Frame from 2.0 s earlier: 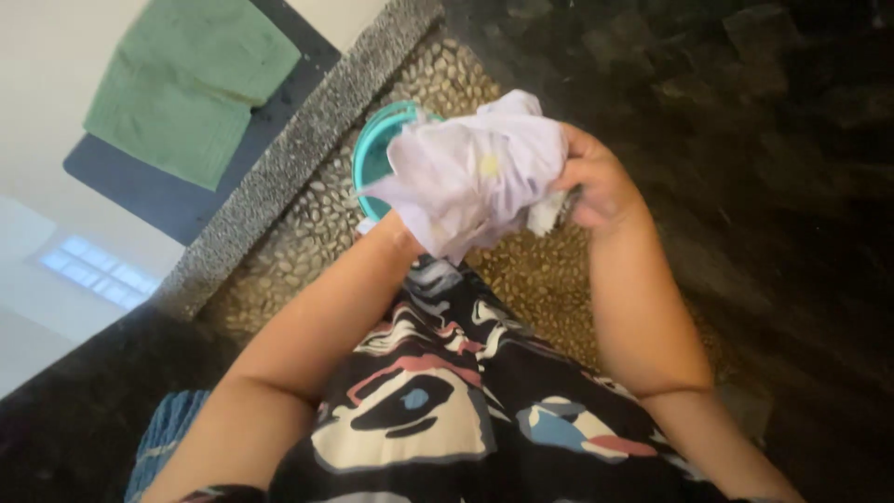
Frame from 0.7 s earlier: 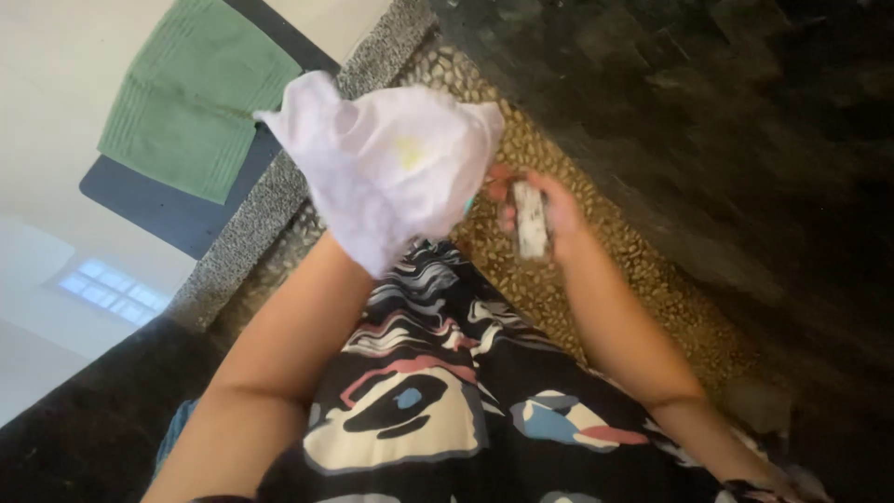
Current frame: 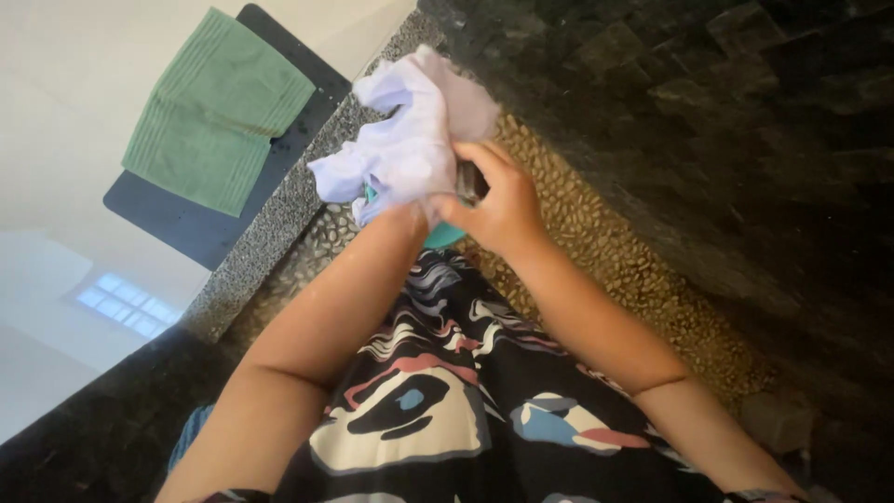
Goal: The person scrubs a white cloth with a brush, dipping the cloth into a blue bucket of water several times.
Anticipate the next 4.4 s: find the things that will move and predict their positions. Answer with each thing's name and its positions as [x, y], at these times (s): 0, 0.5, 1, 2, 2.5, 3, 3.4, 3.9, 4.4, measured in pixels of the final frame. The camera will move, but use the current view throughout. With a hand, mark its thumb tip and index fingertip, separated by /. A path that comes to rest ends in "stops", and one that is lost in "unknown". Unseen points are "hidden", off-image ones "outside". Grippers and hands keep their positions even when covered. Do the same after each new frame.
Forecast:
white cloth garment: [408, 140] [471, 231] [447, 210] [438, 167] [424, 149] [429, 124] [452, 89] [467, 95] [476, 99]
small scrub brush: [469, 179] [538, 230] [530, 196] [490, 131] [484, 107] [449, 153] [422, 190] [452, 189] [435, 197]
left hand: [433, 101]/[474, 81] [482, 194]/[477, 151] [432, 184]/[472, 192] [451, 101]/[495, 83] [458, 79]/[503, 74] [433, 68]/[488, 70] [444, 66]/[509, 73] [434, 74]/[521, 68] [452, 85]/[525, 89]
right hand: [437, 199]/[454, 148] [524, 167]/[486, 174] [500, 187]/[491, 170] [477, 150]/[503, 82] [461, 108]/[472, 74] [472, 62]/[490, 33] [484, 87]/[504, 60] [513, 74]/[542, 53] [520, 90]/[537, 71]

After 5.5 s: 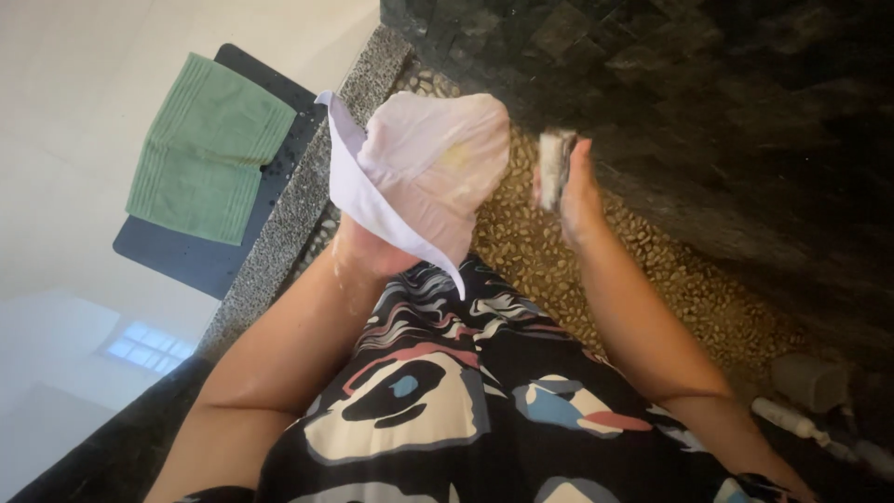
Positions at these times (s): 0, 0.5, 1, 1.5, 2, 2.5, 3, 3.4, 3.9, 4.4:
white cloth garment: [419, 175] [413, 157] [420, 144] [429, 157] [421, 162] [422, 162] [420, 166] [393, 183] [401, 189] [450, 185]
small scrub brush: [555, 169] [456, 170] [458, 176] [597, 67] [467, 124] [441, 215] [450, 202] hidden hidden hidden
left hand: [386, 122]/[465, 107] [393, 120]/[472, 121] [471, 161]/[489, 120] [406, 106]/[464, 125] [388, 123]/[473, 115] [365, 122]/[476, 100] [386, 119]/[467, 109] [394, 113]/[416, 150] [397, 143]/[431, 157] [438, 142]/[499, 140]
right hand: [584, 141]/[543, 147] [450, 156]/[482, 86] [460, 176]/[488, 99] [602, 69]/[610, 27] [473, 163]/[485, 109] [464, 189]/[464, 133] [467, 216]/[472, 165] [622, 260]/[635, 254] [670, 261]/[675, 255] [663, 232]/[667, 224]

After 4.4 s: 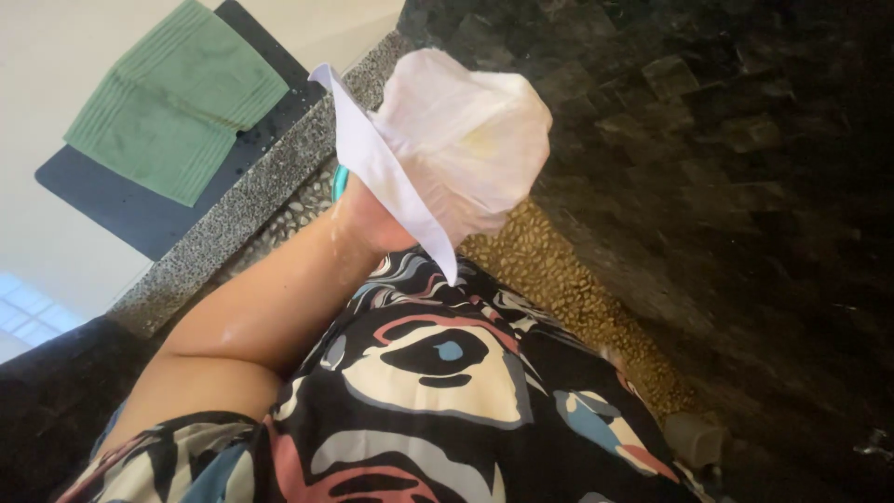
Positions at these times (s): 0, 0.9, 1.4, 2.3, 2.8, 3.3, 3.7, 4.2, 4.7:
white cloth garment: [440, 147] [435, 143] [416, 132] [418, 95] [482, 124] [469, 114] [436, 132] [449, 77] [523, 134]
small scrub brush: hidden [548, 82] [515, 112] [570, 121] [537, 155] [503, 189] [477, 215] [533, 189] [517, 148]
left hand: [443, 98]/[497, 119] [466, 92]/[507, 140] [437, 68]/[486, 132] [392, 13]/[498, 49] [453, 45]/[535, 87] [372, 95]/[413, 120] [409, 71]/[437, 84] [402, 25]/[445, 28] [504, 87]/[544, 88]
right hand: [581, 276]/[584, 272] [497, 146]/[489, 136] [515, 151]/[507, 115] [549, 124]/[562, 87] [479, 93]/[476, 74] [504, 105]/[498, 96] [439, 167]/[427, 165] [520, 158]/[507, 161] [517, 104]/[503, 117]

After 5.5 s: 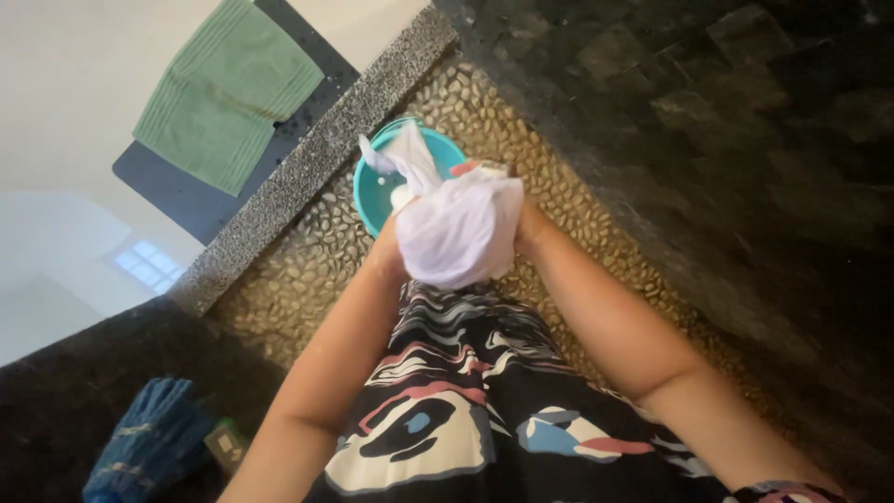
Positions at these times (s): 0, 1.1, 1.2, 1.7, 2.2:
white cloth garment: [454, 224] [445, 237] [444, 236] [465, 231] [477, 217]
small scrub brush: [489, 170] [483, 202] [483, 200] hidden hidden
left hand: [442, 185]/[481, 187] [447, 206]/[468, 207] [453, 202]/[473, 202] [448, 208]/[445, 198] [459, 200]/[465, 169]
right hand: [465, 213]/[462, 203] [467, 216]/[459, 190] [467, 209]/[466, 182] [480, 210]/[490, 194] [471, 209]/[469, 199]

